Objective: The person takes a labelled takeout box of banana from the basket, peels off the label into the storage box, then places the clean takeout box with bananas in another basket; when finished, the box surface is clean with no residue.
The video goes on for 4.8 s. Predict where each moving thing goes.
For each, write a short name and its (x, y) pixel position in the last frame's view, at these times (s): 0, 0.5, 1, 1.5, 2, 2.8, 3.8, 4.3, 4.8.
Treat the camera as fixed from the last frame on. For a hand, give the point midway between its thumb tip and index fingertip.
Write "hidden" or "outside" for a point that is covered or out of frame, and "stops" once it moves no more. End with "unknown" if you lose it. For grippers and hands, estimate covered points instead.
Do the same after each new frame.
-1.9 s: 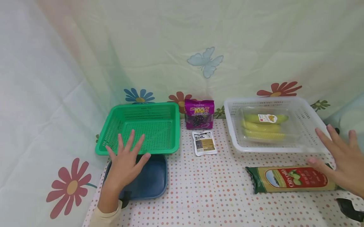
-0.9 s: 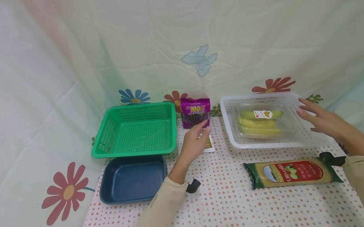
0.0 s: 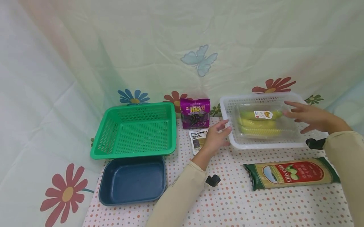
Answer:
clear plastic takeout box of bananas: (260, 121) (260, 121) (261, 120) (267, 119) (275, 115) (283, 125) (274, 154) (250, 160) (226, 168)
white banana label sticker: (263, 115) (263, 115) (263, 114) (268, 113) (278, 107) (286, 117) (273, 143) (249, 150) (223, 160)
left hand: (239, 123) (241, 127) (240, 127) (241, 127) (241, 127) (241, 128) (233, 129) (217, 132) (197, 145)
right hand: (294, 107) (291, 115) (293, 114) (301, 112) (316, 108) (331, 119) (315, 144) (289, 149) (263, 157)

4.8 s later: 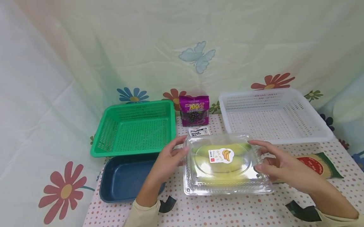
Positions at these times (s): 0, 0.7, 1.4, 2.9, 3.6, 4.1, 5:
clear plastic takeout box of bananas: (224, 164) (212, 174) stops
white banana label sticker: (221, 156) (209, 167) (209, 170) stops
left hand: (196, 141) (190, 155) (193, 160) (193, 160) (195, 159) stops
right hand: (262, 153) (244, 163) (242, 166) (240, 165) (213, 164) (210, 167) (210, 168)

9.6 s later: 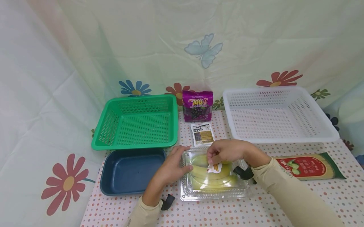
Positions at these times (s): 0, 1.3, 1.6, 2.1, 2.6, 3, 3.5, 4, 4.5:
white banana label sticker: (214, 168) (216, 164) (217, 161) (218, 152) (207, 150) (194, 151) (171, 153) (146, 156) (126, 166)
right hand: (219, 165) (223, 156) (223, 154) (221, 148) (214, 151) (201, 151) (174, 148) (149, 153) (130, 163)

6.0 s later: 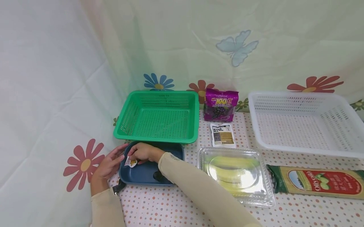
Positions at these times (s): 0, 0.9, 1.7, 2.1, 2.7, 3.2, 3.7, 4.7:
left hand: (135, 150) (134, 150) (135, 150) (134, 150) (126, 150) (158, 143) (205, 153) (213, 162)
right hand: (137, 158) (140, 157) (149, 161) (176, 160) (235, 153) (261, 154) (266, 162) (267, 163)

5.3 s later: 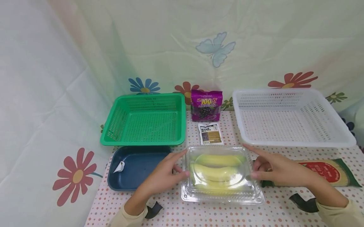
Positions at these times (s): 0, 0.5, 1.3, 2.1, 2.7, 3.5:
clear plastic takeout box of bananas: (220, 173) (211, 156) (175, 123) (152, 114) (146, 117) (146, 120)
left hand: (196, 161) (184, 148) (151, 123) (133, 112) (130, 117) (133, 121)
right hand: (255, 159) (250, 140) (212, 116) (182, 106) (174, 109) (173, 112)

